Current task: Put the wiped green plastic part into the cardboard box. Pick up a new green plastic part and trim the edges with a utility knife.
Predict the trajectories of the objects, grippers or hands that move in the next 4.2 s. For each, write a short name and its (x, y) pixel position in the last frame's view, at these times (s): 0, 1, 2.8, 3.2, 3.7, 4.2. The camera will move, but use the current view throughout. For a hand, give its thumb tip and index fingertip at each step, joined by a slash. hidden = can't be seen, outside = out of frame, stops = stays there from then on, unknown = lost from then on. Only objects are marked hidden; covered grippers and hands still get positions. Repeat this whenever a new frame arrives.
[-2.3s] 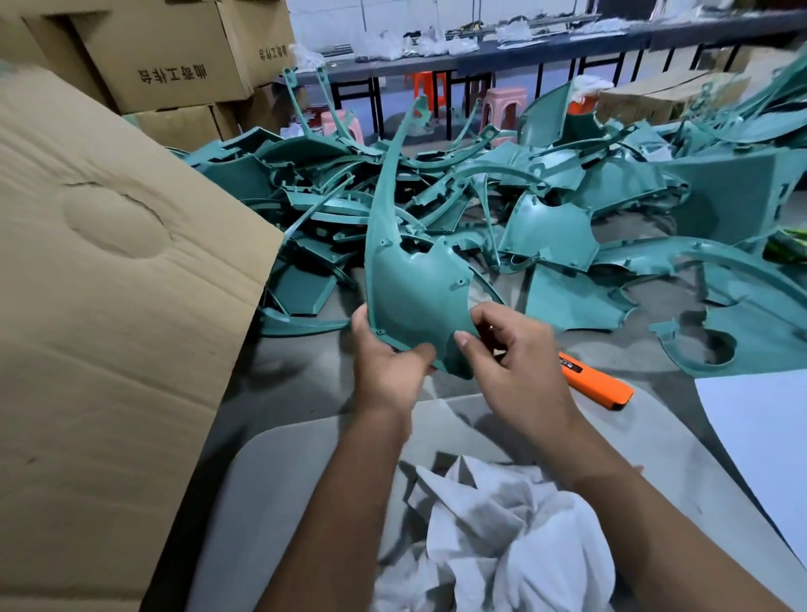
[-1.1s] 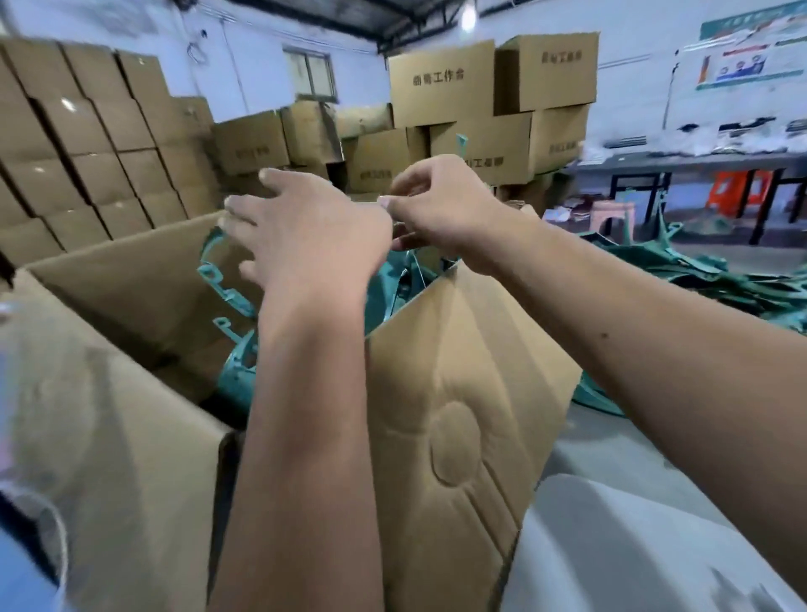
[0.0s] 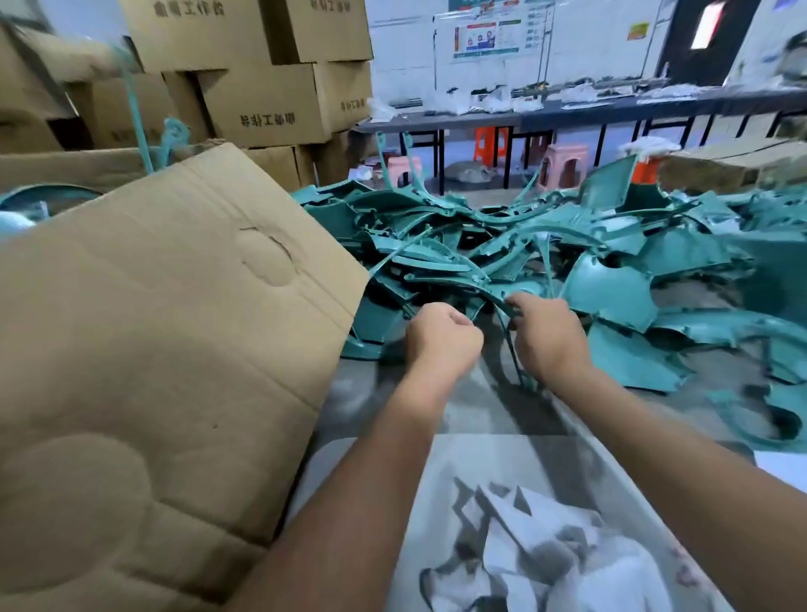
green plastic part with long curved arm: (464, 290) (443, 325) (440, 399) stops
orange utility knife: hidden (568, 393) (594, 373) (533, 385) (527, 391) (587, 372)
left hand: (459, 334)/(477, 332) (456, 375)/(465, 354) (412, 381)/(425, 393) (414, 377)/(426, 369) (417, 378)/(428, 368) (416, 379)/(428, 378)
right hand: (527, 323)/(511, 301) (569, 366)/(596, 367) (587, 368)/(606, 394) (531, 383)/(526, 378) (514, 393)/(508, 377) (580, 369)/(583, 359)

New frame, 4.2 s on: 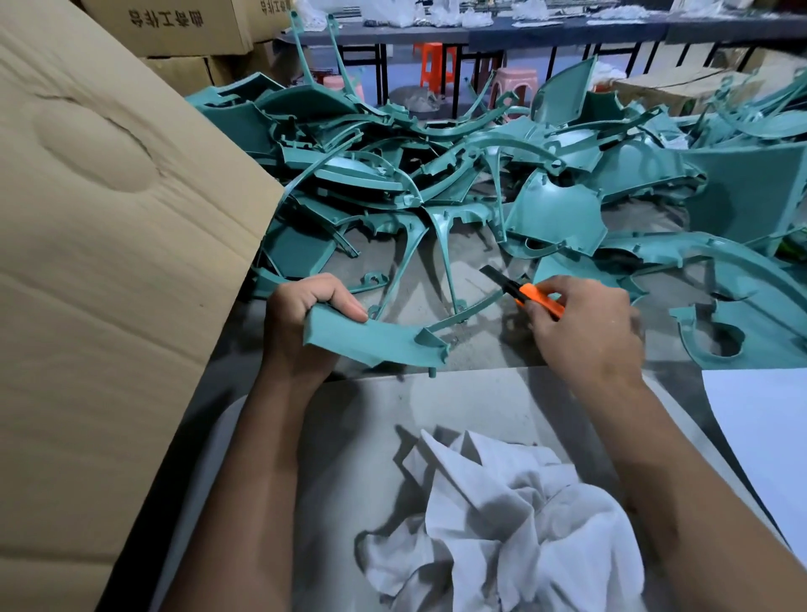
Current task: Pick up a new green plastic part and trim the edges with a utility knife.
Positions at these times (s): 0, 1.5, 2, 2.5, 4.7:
green plastic part with long curved arm: (375, 341) (364, 340) (352, 332) (351, 332) (331, 305)
orange utility knife: (540, 299) (473, 339) (475, 331) (482, 332) (477, 288)
left hand: (349, 317)/(362, 314) (341, 314)/(350, 315) (326, 321)/(347, 316) (323, 324)/(344, 320) (298, 300)/(287, 303)
right hand: (533, 296)/(536, 285) (479, 338)/(455, 338) (477, 337)/(452, 326) (487, 332)/(461, 321) (497, 284)/(473, 257)

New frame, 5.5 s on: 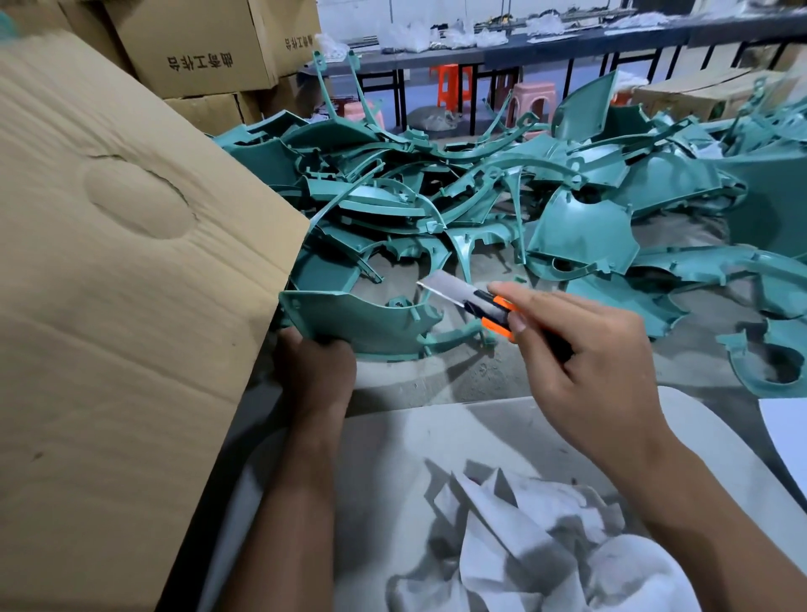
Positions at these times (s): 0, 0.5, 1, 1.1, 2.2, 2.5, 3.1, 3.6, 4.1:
green plastic part with long curved arm: (362, 323) (396, 304) (439, 309) (432, 318) (437, 303) (426, 304) (433, 296) (411, 280) (466, 337)
orange utility knife: (502, 318) (544, 299) (529, 299) (511, 314) (524, 295) (499, 307) (518, 298) (547, 330) (558, 311)
left hand: (322, 345)/(307, 330) (383, 300)/(364, 275) (420, 320)/(443, 285) (416, 323)/(440, 287) (436, 307)/(445, 292) (432, 304)/(440, 290) (434, 306)/(446, 292) (366, 281)/(400, 263) (415, 304)/(422, 324)
right hand: (522, 314)/(496, 288) (554, 298)/(545, 268) (526, 299)/(524, 334) (506, 315)/(515, 349) (520, 293)/(534, 322) (498, 300)/(516, 330) (509, 296)/(521, 325) (532, 283)/(512, 312) (513, 323)/(561, 338)

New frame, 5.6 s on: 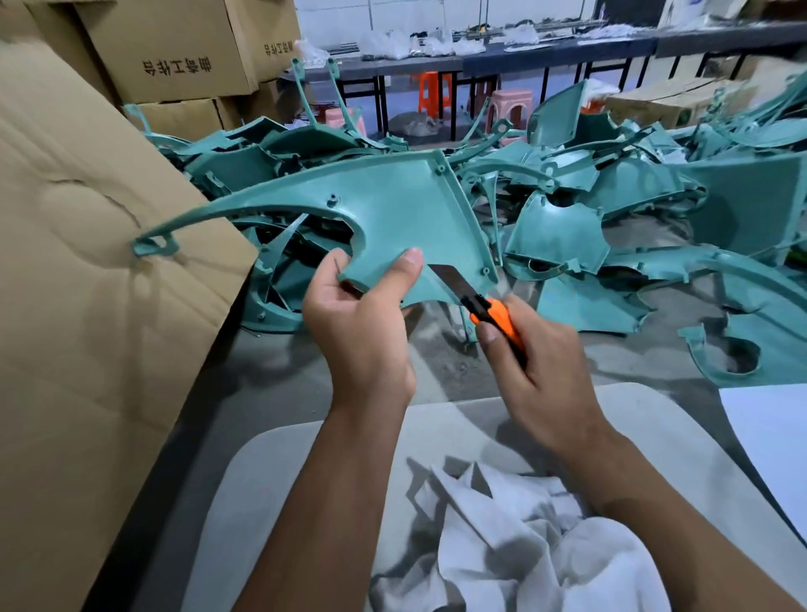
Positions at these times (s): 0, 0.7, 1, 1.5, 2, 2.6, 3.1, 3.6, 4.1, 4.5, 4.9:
green plastic part with long curved arm: (403, 221) (415, 207) (419, 210) (436, 236) (431, 274) (430, 273) (430, 274) (462, 262) (384, 267) (393, 268) (388, 261)
orange utility knife: (496, 322) (534, 299) (522, 309) (524, 300) (516, 322) (503, 320) (507, 319) (543, 290) (469, 360) (482, 334) (480, 340)
left hand: (415, 257)/(378, 248) (417, 238)/(390, 223) (416, 237)/(390, 224) (431, 236)/(417, 237) (422, 271)/(416, 270) (421, 272)/(411, 269) (418, 272)/(407, 268) (449, 277)/(423, 248) (329, 255)/(319, 260) (334, 250)/(324, 256) (330, 247)/(317, 251)
right hand: (485, 320)/(498, 343) (523, 295)/(530, 328) (513, 305)/(520, 333) (519, 298)/(523, 326) (509, 321)/(526, 336) (495, 322)/(504, 340) (502, 320)/(515, 344) (536, 292)/(540, 304) (448, 363)/(466, 375) (464, 332)/(485, 351) (460, 338)/(475, 354)

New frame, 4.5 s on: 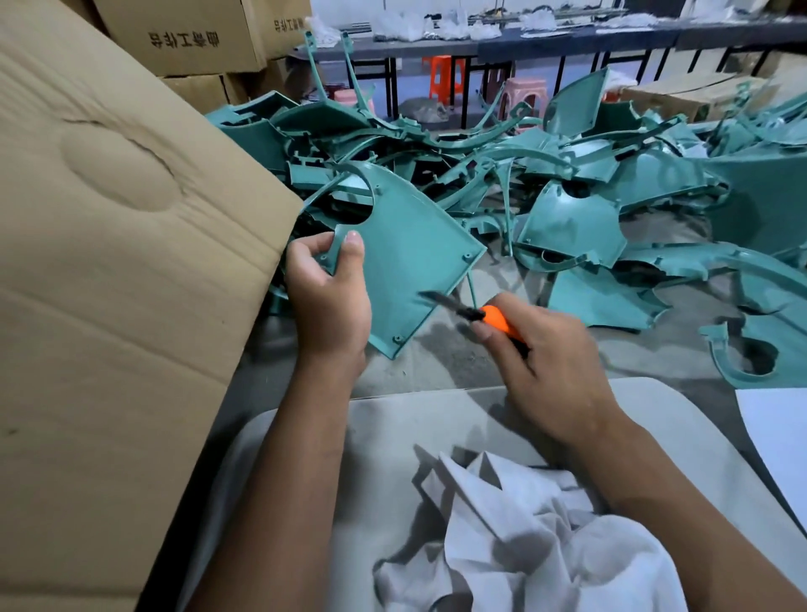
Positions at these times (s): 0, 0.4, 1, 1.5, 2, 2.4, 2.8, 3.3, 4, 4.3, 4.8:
green plastic part with long curved arm: (406, 252) (402, 244) (405, 270) (393, 320) (403, 323) (380, 351) (385, 337) (384, 334) (385, 352) (391, 348) (400, 353)
orange utility knife: (496, 323) (494, 329) (561, 295) (524, 310) (478, 361) (510, 328) (486, 356) (474, 374) (503, 344) (534, 319) (523, 320)
left hand: (347, 231)/(335, 237) (343, 227)/(329, 231) (359, 228)/(352, 223) (367, 265)/(391, 262) (359, 275)/(361, 317) (373, 277)/(361, 319) (339, 283)/(340, 325) (345, 285)/(347, 322) (377, 289)/(382, 326) (366, 282)/(359, 318) (379, 288)/(369, 324)
right hand: (477, 320)/(498, 341) (473, 326)/(487, 343) (540, 285)/(553, 319) (500, 302)/(513, 331) (451, 357)/(472, 377) (484, 325)/(510, 351) (458, 352)/(485, 377) (439, 373)/(485, 394) (471, 339)/(509, 371) (502, 310)/(528, 353) (491, 313)/(517, 351)

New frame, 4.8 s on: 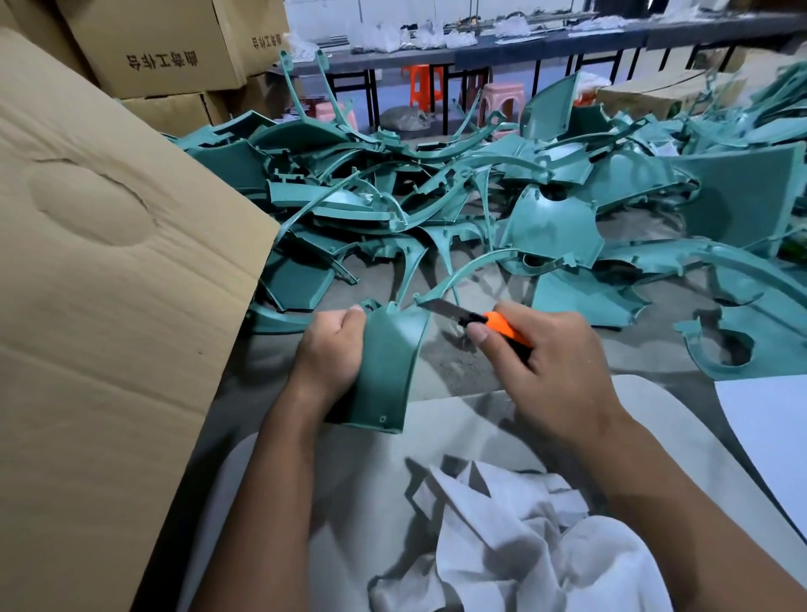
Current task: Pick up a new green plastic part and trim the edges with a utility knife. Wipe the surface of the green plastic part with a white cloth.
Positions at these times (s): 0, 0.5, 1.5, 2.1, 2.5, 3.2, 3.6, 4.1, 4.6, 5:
green plastic part with long curved arm: (386, 366) (374, 380) (361, 380) hidden hidden (326, 330) (343, 325) (387, 313) (417, 319) (410, 336)
orange utility knife: (502, 328) (569, 294) (519, 313) (543, 296) (503, 324) (582, 378) stops
white cloth: (521, 540) (521, 540) (521, 540) (521, 540) (521, 540) (512, 548) (416, 391) (507, 307) (493, 318) (487, 305)
left hand: (362, 302)/(354, 339) (355, 296)/(336, 333) (338, 303)/(323, 337) unknown
right hand: (470, 322)/(499, 358) (552, 276)/(578, 328) (489, 304)/(523, 348) (523, 283)/(537, 323) (489, 325)/(485, 315) (463, 534)/(433, 495) (437, 376)/(424, 361) (469, 320)/(467, 312) (440, 330)/(455, 350) (438, 334)/(440, 336)

